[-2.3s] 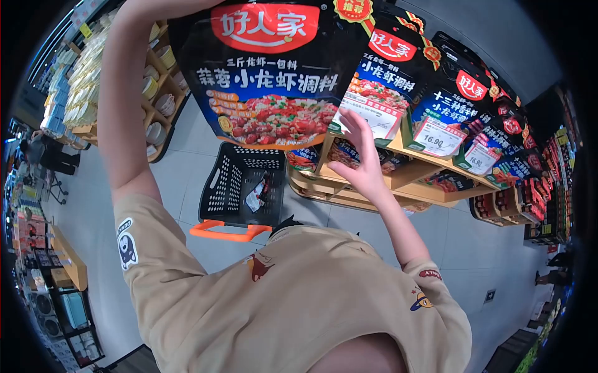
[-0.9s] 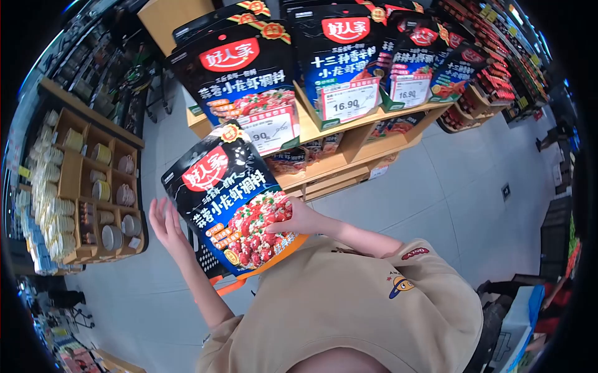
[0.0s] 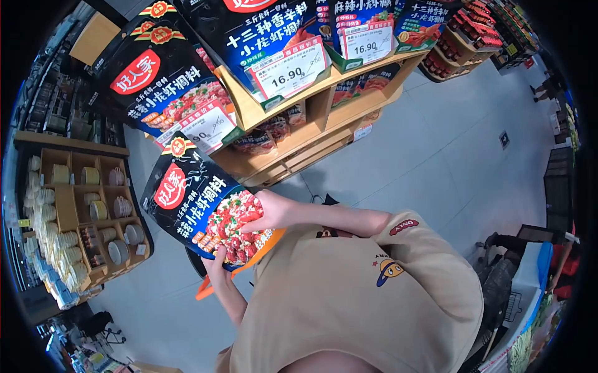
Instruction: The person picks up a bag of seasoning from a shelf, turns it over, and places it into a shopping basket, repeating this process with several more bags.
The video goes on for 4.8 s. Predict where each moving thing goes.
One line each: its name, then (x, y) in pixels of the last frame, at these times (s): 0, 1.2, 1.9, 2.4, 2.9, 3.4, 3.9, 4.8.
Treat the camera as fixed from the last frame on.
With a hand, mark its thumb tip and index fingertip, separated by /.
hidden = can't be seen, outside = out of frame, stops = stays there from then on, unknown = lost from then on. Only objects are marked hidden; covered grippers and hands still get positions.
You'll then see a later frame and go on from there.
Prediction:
black and orange garlic crayfish seasoning bag: (210, 205) (262, 281) (320, 280) (363, 174) (352, 151) (316, 130) (301, 118) (307, 119)
left hand: (223, 246)/(205, 230) (274, 299)/(255, 289) (320, 299)/(313, 290) (296, 172)/(287, 156) (286, 103)/(279, 89) (281, 121)/(277, 120) (278, 123)/(277, 118) (286, 119)/(282, 106)
right hand: (246, 233)/(239, 221) (289, 289)/(285, 279) (341, 281)/(328, 265) (367, 190)/(370, 183) (363, 167)/(363, 169) (334, 145)/(329, 134) (302, 119)/(304, 120) (306, 131)/(317, 119)

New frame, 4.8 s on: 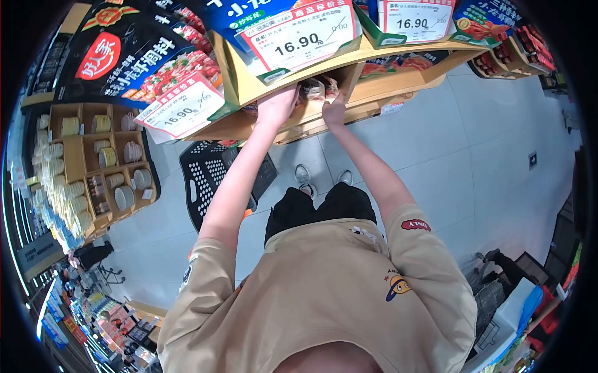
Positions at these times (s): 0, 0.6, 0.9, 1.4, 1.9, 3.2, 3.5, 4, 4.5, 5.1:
black and orange garlic crayfish seasoning bag: (329, 89) (319, 85) (316, 83) (326, 82) hidden hidden hidden hidden hidden hidden
blue and green thirteen-spice seasoning bag: hidden (239, 169) (239, 169) (239, 169) (239, 169) (241, 165) (241, 165) (230, 172) (199, 179) (162, 204)
left hand: (299, 90)/(296, 74) (278, 121)/(284, 115) (277, 124)/(266, 112) (235, 150)/(216, 152) (230, 136)/(210, 129) (257, 164)/(257, 163) (251, 157)/(251, 155) (229, 183)/(228, 180) (187, 197)/(189, 192) (140, 227)/(140, 222)
right hand: (325, 101)/(341, 90) (318, 92)/(320, 91) (323, 96)/(321, 94) (330, 142)/(328, 142) (326, 197)/(330, 194) (327, 198)/(330, 190) (328, 194)/(332, 186) (320, 192)/(324, 184) (246, 182)/(244, 163) (144, 218)/(142, 201)

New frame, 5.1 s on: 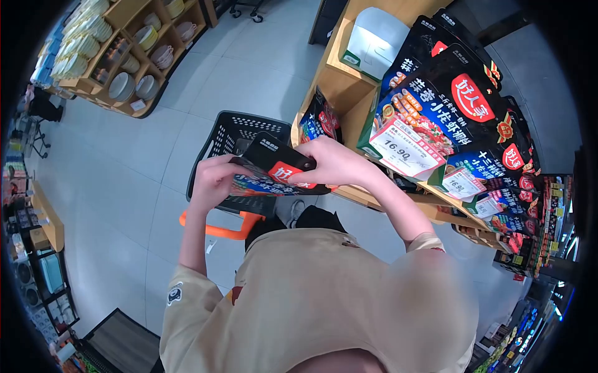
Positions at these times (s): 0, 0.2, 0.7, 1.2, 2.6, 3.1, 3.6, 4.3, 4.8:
black shopping basket with orange handle: (238, 159) (238, 159) (238, 159) (238, 159) (238, 159) (238, 159) (229, 162) stops
blue and green thirteen-spice seasoning bag: (276, 171) (263, 170) (344, 45) hidden (396, 34) (398, 40) stops
blue and green thirteen-spice seasoning bag: (271, 165) (271, 165) (271, 165) (271, 165) (271, 165) (271, 165) (268, 165) (278, 167) (261, 183)
left hand: (230, 169)/(246, 167) (229, 161)/(240, 163) (247, 122)/(234, 106) unknown
right hand: (296, 182)/(292, 158) (296, 160)/(296, 159) outside unknown

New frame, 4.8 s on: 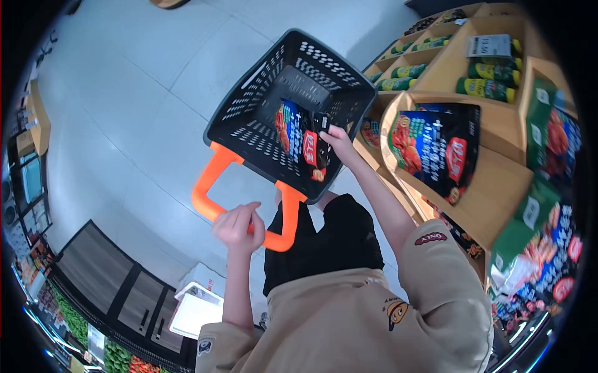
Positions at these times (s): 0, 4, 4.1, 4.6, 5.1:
black shopping basket with orange handle: (288, 117) (325, 169) (315, 156) (309, 152) (327, 122)
blue and green thirteen-spice seasoning bag: (303, 138) (563, 121) (569, 132) (544, 132) (544, 132)
left hand: (250, 216)/(257, 206) (288, 231)/(288, 225) (282, 231)/(277, 228) (274, 210)/(263, 214) (307, 158)/(288, 155)

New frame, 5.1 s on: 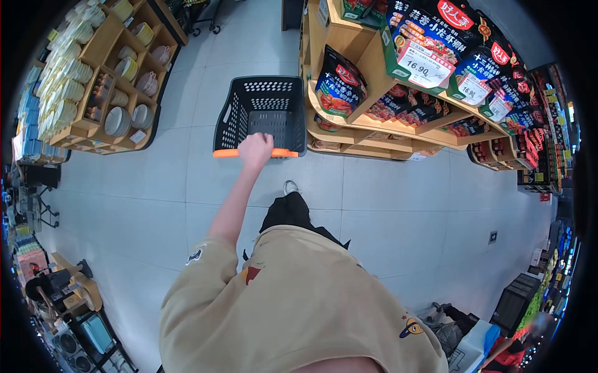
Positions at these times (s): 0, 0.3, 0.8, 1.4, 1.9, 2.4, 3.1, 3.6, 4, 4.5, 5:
black shopping basket with orange handle: (263, 117) (260, 104) (253, 93) (253, 95) (251, 96) (257, 97) (265, 93) (257, 91) stops
blue and green thirteen-spice seasoning bag: (339, 87) (339, 87) (339, 87) (339, 87) (339, 87) (339, 87) (336, 91) (323, 102) (336, 123) (324, 131) (317, 137)
left hand: (266, 135)/(260, 143) (264, 114)/(259, 123) (253, 107)/(246, 116) (250, 131)/(245, 126) (249, 131)/(245, 125) (253, 131)/(246, 125) (259, 128)/(249, 122) (281, 109)/(282, 91) (293, 106)/(297, 112) (281, 115)/(280, 120) (278, 113)/(277, 123)
right hand: (359, 279)/(360, 279) (342, 280)/(342, 282) (299, 211)/(299, 209) (290, 240)/(290, 240) (301, 183)/(303, 181) (337, 118)/(341, 113) (357, 91)/(358, 95) (349, 92)/(353, 98) (393, 104)/(393, 113) (372, 127)/(382, 139) (360, 103)/(354, 112)

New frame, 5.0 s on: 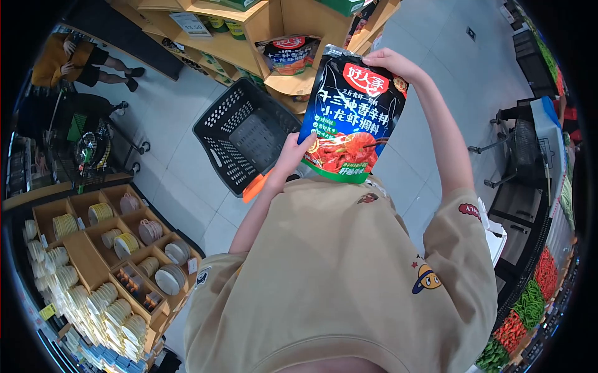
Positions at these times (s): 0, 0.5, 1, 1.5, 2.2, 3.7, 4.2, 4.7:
blue and green thirteen-spice seasoning bag: (353, 116) (348, 113) (355, 98) (361, 102) (359, 100) (347, 127) (309, 124) (233, 113)
left hand: (316, 134)/(320, 141) (326, 138)/(329, 135) (321, 118)/(334, 118) (344, 137)/(340, 116) (344, 136)/(339, 117) (316, 140)/(313, 118) (286, 123)/(291, 116) (218, 115)/(219, 113)
right hand: (363, 62)/(363, 71) (350, 95)/(334, 96) (372, 114)/(364, 107) (381, 117)/(375, 113) (387, 114)/(374, 115) (388, 115)/(395, 113) (328, 108)/(327, 104) (355, 136)/(357, 116)

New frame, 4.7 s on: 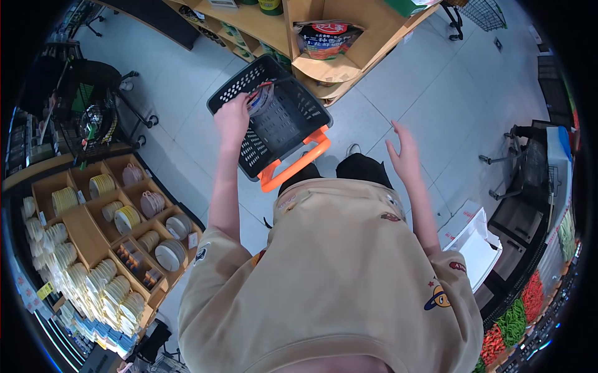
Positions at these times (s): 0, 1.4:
blue and green thirteen-spice seasoning bag: (260, 96) (285, 122)
left hand: (245, 99)/(246, 96) (291, 139)/(288, 139)
right hand: (390, 142)/(395, 122) (395, 219)/(394, 218)

